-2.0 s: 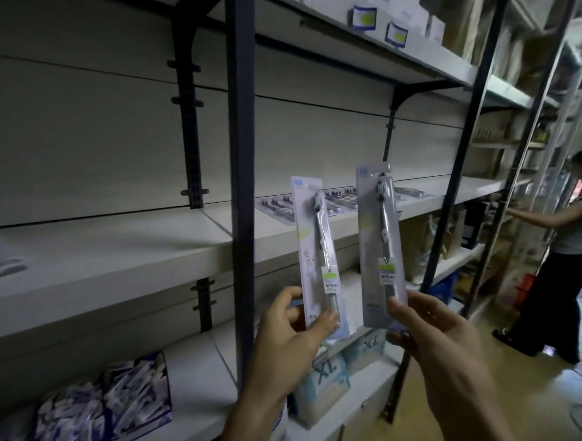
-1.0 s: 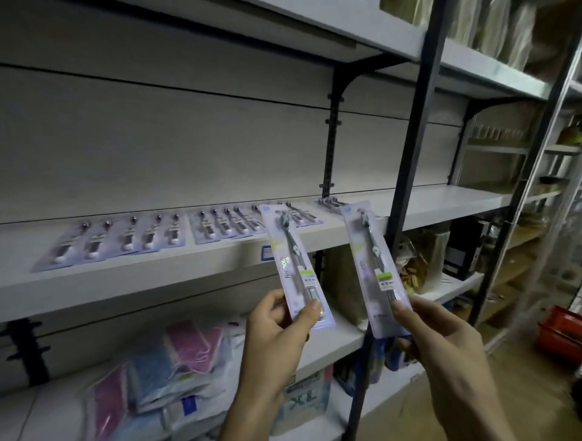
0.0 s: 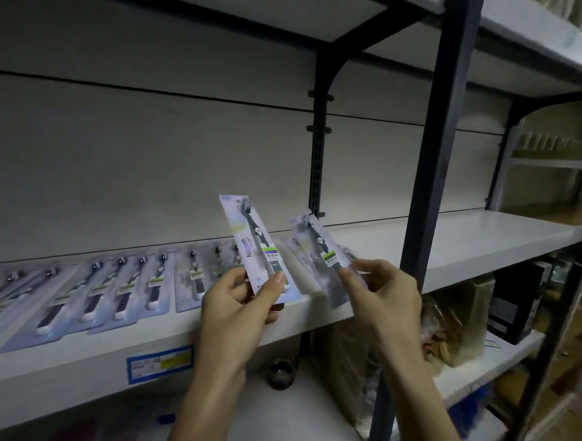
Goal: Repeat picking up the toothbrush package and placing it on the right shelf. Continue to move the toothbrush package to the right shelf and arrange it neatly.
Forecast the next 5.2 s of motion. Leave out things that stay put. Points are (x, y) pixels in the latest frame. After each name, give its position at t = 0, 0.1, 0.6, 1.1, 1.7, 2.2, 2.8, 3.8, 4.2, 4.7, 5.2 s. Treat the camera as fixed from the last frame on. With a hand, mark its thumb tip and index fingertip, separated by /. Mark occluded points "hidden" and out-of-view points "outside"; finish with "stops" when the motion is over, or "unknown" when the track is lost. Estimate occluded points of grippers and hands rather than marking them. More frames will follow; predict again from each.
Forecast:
green toothbrush in lilac package: (260, 250) (257, 243) (254, 237) (263, 235) (272, 238) (291, 253) (304, 257) (290, 259) (290, 259) (290, 259) hidden
green toothbrush in lilac package: (324, 259) (313, 257) (295, 259) (304, 263) (305, 263) (303, 259) (303, 259) (303, 259) (303, 259) (303, 259) hidden
left hand: (281, 274)/(275, 270) (279, 264)/(274, 261) (279, 249)/(274, 249) (286, 248)/(280, 248) (296, 251)/(287, 245) (316, 261)/(311, 257) (328, 257)/(304, 260) (320, 259)/(295, 246) (274, 266)/(249, 249) outside unknown
right hand: (343, 268)/(348, 261) (333, 261)/(336, 258) (312, 258)/(315, 263) (326, 261)/(330, 267) (325, 260)/(334, 267) (347, 251)/(347, 262) (341, 254)/(345, 259) (340, 249)/(338, 250) (303, 252)/(304, 245) outside unknown

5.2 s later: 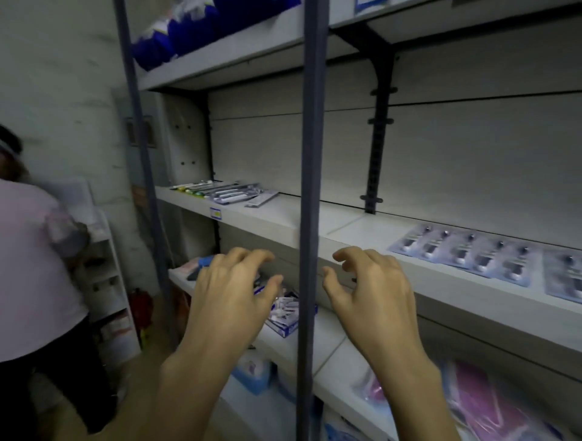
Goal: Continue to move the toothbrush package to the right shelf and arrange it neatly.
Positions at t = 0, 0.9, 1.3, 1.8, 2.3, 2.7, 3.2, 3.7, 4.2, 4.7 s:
green toothbrush in lilac package: hidden (224, 191) (224, 191) (224, 191) (224, 191) (224, 190) (221, 189) (215, 184) stops
green toothbrush in lilac package: hidden (233, 191) (233, 191) (233, 191) (233, 191) (233, 191) (234, 192) (224, 185) (230, 192) (222, 176)
left hand: (280, 272)/(274, 252) (182, 218)/(183, 213) (162, 206)/(165, 199) (170, 194)/(175, 188) (197, 184)/(203, 177) (201, 184)/(205, 184) (197, 179)/(202, 176) (188, 173)/(193, 171) (181, 178)/(186, 174) (180, 184)/(186, 177)
right hand: (327, 266)/(332, 253) (199, 218)/(205, 214) (177, 210)/(182, 206) (180, 198)/(185, 195) (205, 185)/(209, 183) (205, 185)/(216, 188) (211, 185)/(217, 183) (201, 175)/(200, 175) (201, 187)/(215, 183) (185, 190)/(192, 184)

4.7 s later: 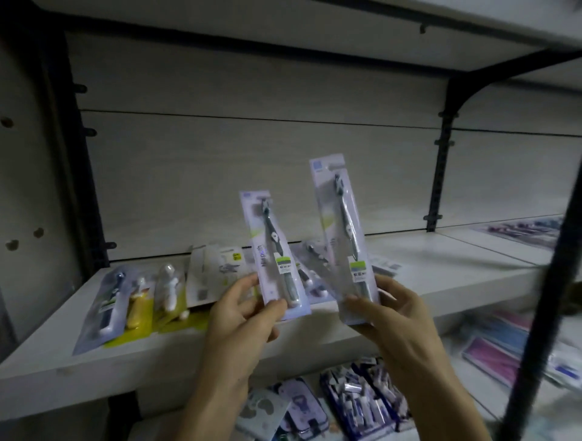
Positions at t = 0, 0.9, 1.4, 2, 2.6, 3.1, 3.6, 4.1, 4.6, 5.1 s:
green toothbrush in lilac package: (276, 257) outside outside outside outside outside outside outside outside outside
green toothbrush in lilac package: (345, 239) outside outside outside outside outside outside outside outside outside
left hand: (284, 296)/(268, 271) outside outside outside outside outside outside outside outside outside
right hand: (343, 303)/(349, 279) outside outside outside outside outside outside outside outside outside

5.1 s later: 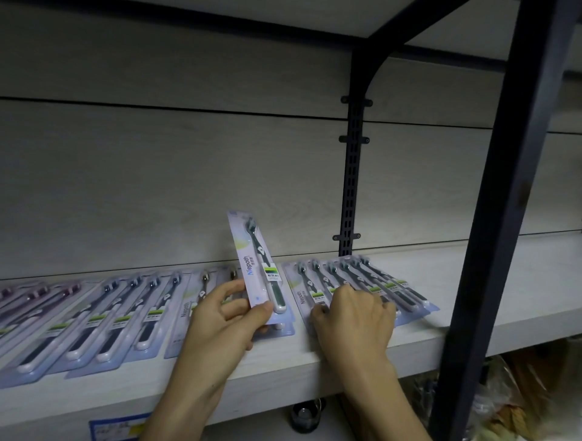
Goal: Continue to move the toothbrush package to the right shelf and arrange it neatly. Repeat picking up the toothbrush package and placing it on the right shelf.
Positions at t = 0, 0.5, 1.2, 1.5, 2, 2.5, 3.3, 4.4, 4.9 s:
green toothbrush in lilac package: (261, 269) (286, 276) (315, 287) (306, 292) (305, 294) (307, 295) (307, 295) hidden hidden
green toothbrush in lilac package: (311, 293) (325, 293) (325, 293) (325, 293) (325, 293) (325, 293) (325, 293) hidden hidden
left hand: (272, 301)/(263, 282) (297, 304)/(287, 288) (322, 305)/(309, 296) (314, 304)/(298, 296) (318, 301)/(296, 287) (299, 294)/(287, 276) outside unknown
right hand: (327, 299)/(335, 305) (336, 285)/(353, 306) (362, 287)/(364, 299) (363, 286)/(365, 300) (358, 286)/(359, 297) (338, 279)/(342, 280) outside unknown

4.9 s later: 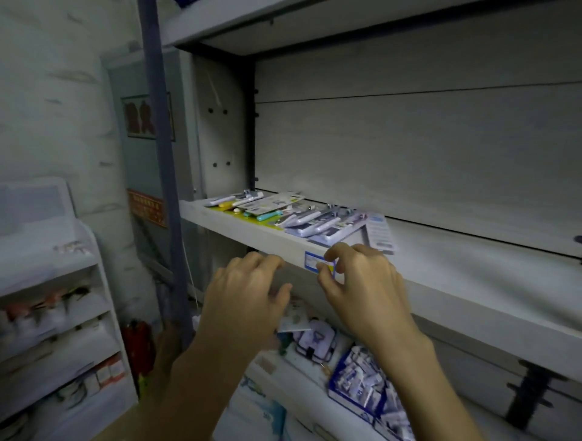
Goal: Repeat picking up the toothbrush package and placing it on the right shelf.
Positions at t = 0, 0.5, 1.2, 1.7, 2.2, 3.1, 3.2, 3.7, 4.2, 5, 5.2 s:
green toothbrush in lilac package: (307, 218) (307, 218) (311, 219) (310, 213) (311, 209) (280, 221) (290, 227) (430, 308) outside hidden hidden
green toothbrush in lilac package: (328, 225) (328, 225) (330, 225) (341, 221) (339, 215) (307, 242) (316, 246) (547, 382) hidden hidden hidden
left hand: (288, 287)/(280, 265) (264, 230)/(269, 218) (303, 211)/(299, 217) (297, 208)/(299, 210) (285, 205)/(292, 193) (244, 247)/(246, 229) (252, 254)/(255, 235) (375, 386)/(378, 333) unknown
right hand: (319, 260)/(323, 251) (295, 224)/(304, 224) (307, 220)/(329, 219) (331, 228)/(334, 222) (328, 216)/(333, 217) (278, 262)/(291, 261) (282, 271)/(298, 271) outside unknown

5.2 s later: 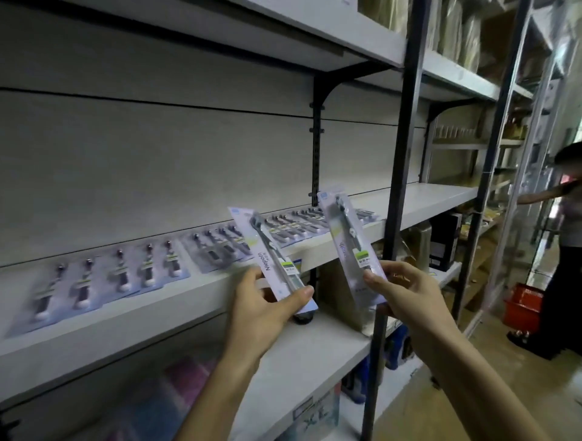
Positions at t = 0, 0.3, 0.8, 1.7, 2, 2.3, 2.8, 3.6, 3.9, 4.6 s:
green toothbrush in lilac package: (273, 261) (321, 240) (341, 222) (314, 201) (313, 200) (313, 200) (324, 199) (330, 206) (326, 211) (325, 213)
green toothbrush in lilac package: (353, 250) (385, 229) (380, 214) (334, 207) (331, 210) stops
left hand: (311, 292)/(289, 273) (359, 265)/(336, 252) (366, 242)/(357, 230) (334, 212)/(320, 203) (332, 209)/(318, 202) (332, 209)/(321, 202) (341, 209)/(331, 202) (344, 208)/(333, 213) (341, 209)/(315, 213) (332, 212)/(317, 205)
right hand: (364, 270)/(367, 264) (401, 243)/(402, 237) (395, 223)/(397, 219) (347, 201)/(349, 197) (340, 203)/(341, 200) (337, 206)/(336, 205) (349, 202)/(347, 204) (349, 202)/(345, 203) (345, 199)/(342, 202) (338, 201)/(330, 196)

